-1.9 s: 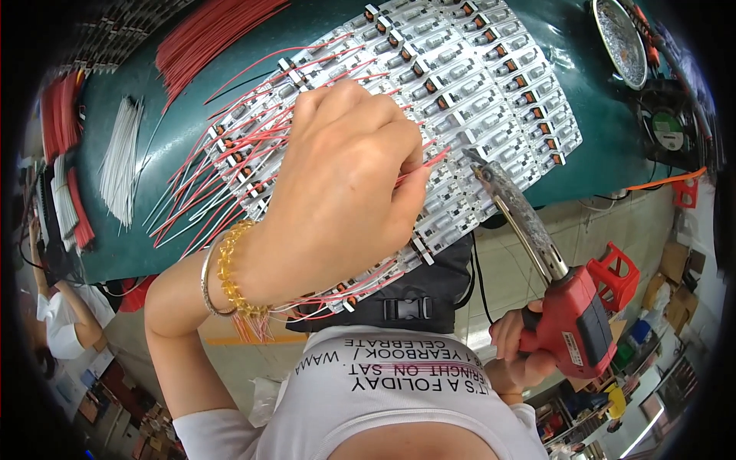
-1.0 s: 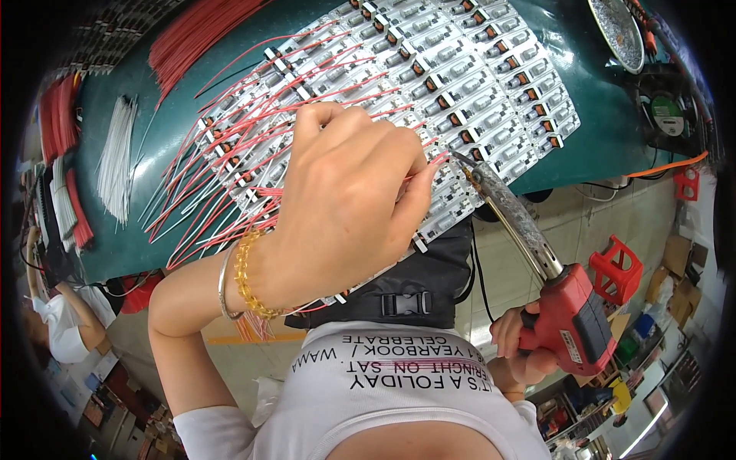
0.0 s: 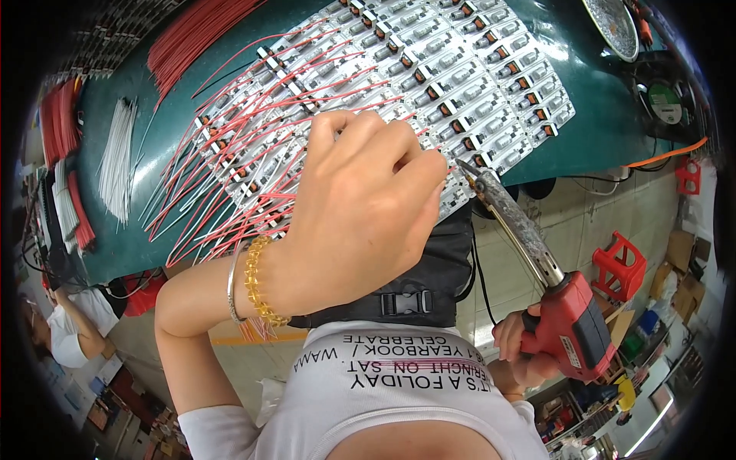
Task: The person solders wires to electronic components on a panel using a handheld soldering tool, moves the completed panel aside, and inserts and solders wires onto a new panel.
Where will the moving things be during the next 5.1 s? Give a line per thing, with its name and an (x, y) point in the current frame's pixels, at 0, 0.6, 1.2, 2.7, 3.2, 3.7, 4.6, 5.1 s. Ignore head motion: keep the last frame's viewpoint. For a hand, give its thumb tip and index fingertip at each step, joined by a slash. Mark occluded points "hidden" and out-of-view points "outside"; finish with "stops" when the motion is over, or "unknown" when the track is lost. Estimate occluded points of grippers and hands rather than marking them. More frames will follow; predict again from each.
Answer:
red soldering gun: (573, 316) (569, 317) (569, 322) (567, 323) (592, 298) (593, 307) (557, 329) (575, 318)
single red wire: hidden hidden hidden hidden hidden (210, 15) (445, 210) hidden
left hand: (425, 184)/(420, 190) (424, 181)/(419, 191) (425, 180)/(419, 189) (434, 182)/(436, 188) (234, 20)/(228, 11) (225, 2)/outside (413, 216)/(425, 213) (414, 217)/(424, 209)
right hand: (552, 385)/(535, 292) (551, 378)/(530, 295) (545, 382)/(530, 297) (539, 384)/(525, 294) (573, 349)/(557, 278) (566, 358)/(548, 282) (535, 380)/(515, 313) (552, 374)/(536, 294)

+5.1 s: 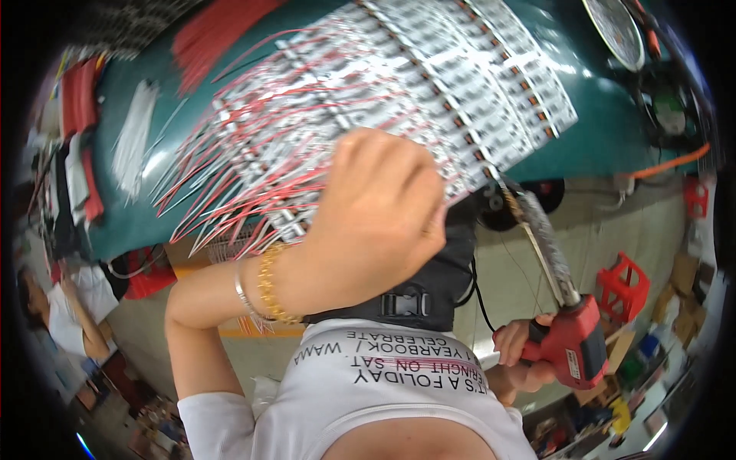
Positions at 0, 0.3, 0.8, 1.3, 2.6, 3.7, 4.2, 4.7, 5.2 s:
red soldering gun: (575, 333) (612, 293) (612, 251) (614, 251) (633, 277) (567, 135) (579, 138) (608, 170) (573, 162)
small bunch of white wires: hidden hidden (163, 99) (134, 93) (197, 59) (307, 41) (305, 40) (321, 13) (337, 34)
left hand: (425, 213)/(435, 204) (213, 134)/(197, 108) (155, 124)/(152, 120) (114, 106)/(112, 107) (185, 76)/(190, 82) (314, 40)/(304, 49) (315, 41)/(305, 48) (328, 27)/(321, 29) (342, 46)/(327, 48)
right hand: (547, 389)/(538, 306) (590, 337)/(580, 261) (597, 281)/(571, 220) (598, 281)/(576, 222) (596, 325)/(605, 225) (540, 209)/(512, 158) (548, 218)/(519, 143) (597, 255)/(544, 165) (543, 242)/(516, 187)

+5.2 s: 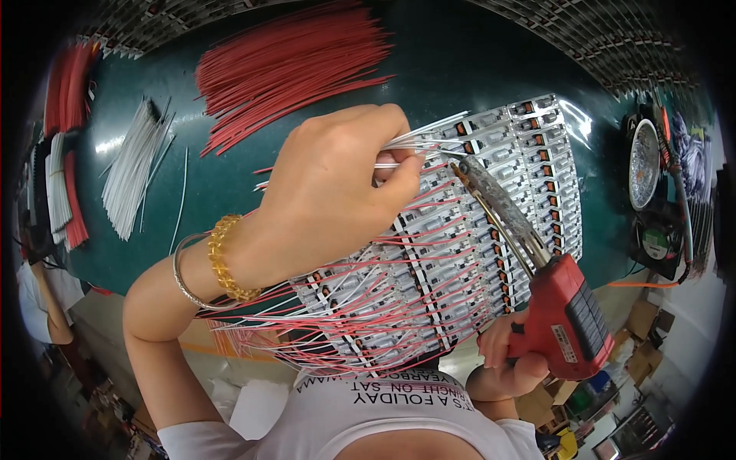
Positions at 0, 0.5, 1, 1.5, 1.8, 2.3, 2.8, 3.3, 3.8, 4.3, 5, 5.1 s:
red soldering gun: (566, 308) (573, 318) (571, 332) (570, 328) (573, 331) (573, 344) (553, 331) (556, 338) (564, 342) (553, 341) (562, 351) (558, 354)
small bunch of white wires: (405, 143) (406, 143) (423, 175) (425, 170) (425, 168) (427, 186) (429, 185) (433, 182) (428, 196) (433, 208) (430, 208) (438, 231)
left hand: (407, 160)/(392, 159) (408, 157)/(393, 153) (417, 176)/(409, 173) (413, 175)/(400, 172) (415, 176)/(403, 170) (420, 169)/(422, 169) (415, 190)/(411, 184) (414, 190)/(411, 184) (426, 202)/(418, 192) (412, 208)/(413, 202) (414, 209)/(415, 205) (420, 216)/(423, 213)
right hand: (532, 372)/(517, 303) (533, 380)/(526, 296) (541, 392)/(526, 310) (528, 383)/(521, 312) (537, 385)/(528, 307) (545, 393)/(529, 318) (517, 388)/(509, 315) (517, 390)/(515, 312) (534, 391)/(523, 316) (514, 392)/(506, 328) (529, 399)/(519, 325) (528, 401)/(516, 328)

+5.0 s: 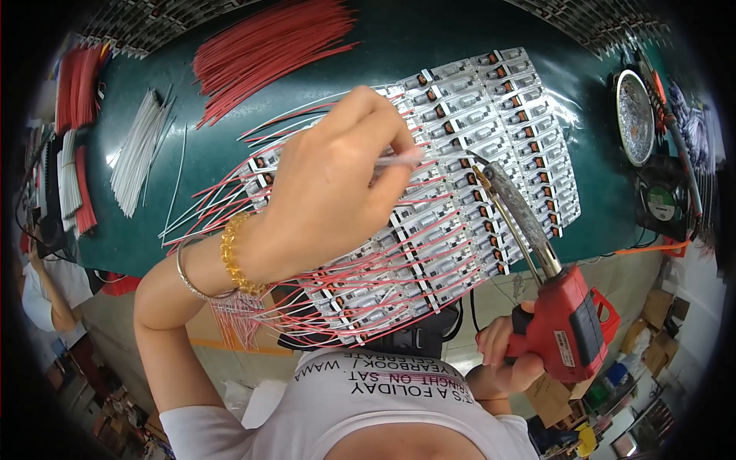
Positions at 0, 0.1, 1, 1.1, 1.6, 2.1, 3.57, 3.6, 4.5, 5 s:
red soldering gun: (568, 315) (565, 320) (554, 317) (554, 320) (567, 320) (570, 330) (550, 340) (549, 341) (570, 331) (570, 316)
small bunch of white wires: (405, 160) (414, 182) (424, 184) (423, 183) (424, 185) (439, 195) (426, 208) (427, 207) hidden hidden
left hand: (390, 162)/(388, 156) (396, 169)/(396, 163) (413, 175)/(403, 168) (413, 173)/(403, 168) (405, 179)/(406, 172) (410, 193)/(420, 188) (427, 205)/(424, 205) (427, 205)/(425, 204) (331, 165)/(322, 148) (154, 142)/(149, 141)
right hand: (535, 371)/(520, 291) (534, 374)/(517, 296) (510, 369)/(511, 304) (505, 372)/(513, 307) (528, 373)/(521, 296) (535, 382)/(525, 303) (523, 397)/(514, 318) (524, 398)/(512, 319) (546, 369)/(539, 302) (546, 344)/(542, 290)

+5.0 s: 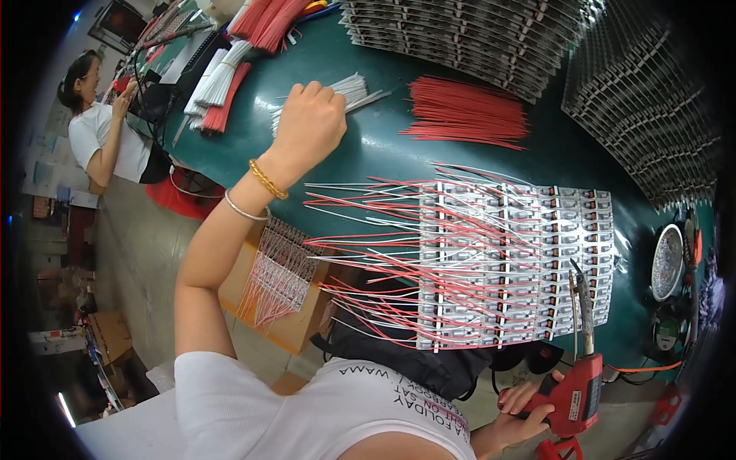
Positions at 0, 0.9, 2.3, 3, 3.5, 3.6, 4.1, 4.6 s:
red soldering gun: (577, 391) (574, 408) (558, 417) (558, 427) (553, 429) (551, 430) (553, 433) (546, 437)
small bunch of white wires: (359, 102) (410, 140) (517, 312) (516, 317) (520, 320) (518, 319) (517, 324) (519, 330)
left hand: (337, 114)/(334, 110) (390, 133)/(389, 130) (510, 285)/(514, 284) (511, 293)/(516, 290) (513, 292)/(516, 291) (514, 292)/(517, 292) (513, 304)/(518, 301) (511, 304)/(517, 303)
right hand: (555, 406)/(562, 369) (548, 426)/(559, 382) (525, 451)/(536, 392) outside/(537, 402) outside/(528, 406) outside/(530, 407) outside/(535, 407) outside/(531, 411)

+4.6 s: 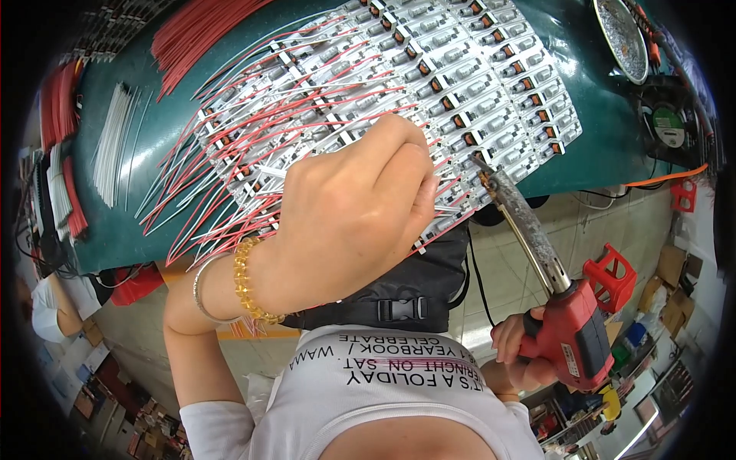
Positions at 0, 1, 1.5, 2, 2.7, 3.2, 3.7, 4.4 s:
red soldering gun: (574, 325) (583, 321) (569, 334) (571, 337) (561, 330) (573, 333) (564, 343) (566, 344)
small bunch of white wires: (443, 210) (436, 213) (458, 226) (458, 226) (450, 225) (451, 233) (461, 230) (470, 229)
left hand: (410, 179)/(413, 176) (412, 192)/(415, 190) (434, 201)/(428, 196) (429, 194)/(432, 196) (425, 190)/(424, 195) (430, 203)/(436, 200) (437, 212)/(438, 208) (441, 207)/(443, 206)
right hand: (547, 386)/(540, 292) (551, 383)/(540, 295) (552, 397)/(541, 309) (535, 401)/(522, 317) (533, 381)/(528, 295) (545, 393)/(531, 300) (540, 403)/(533, 314) (538, 385)/(520, 315)

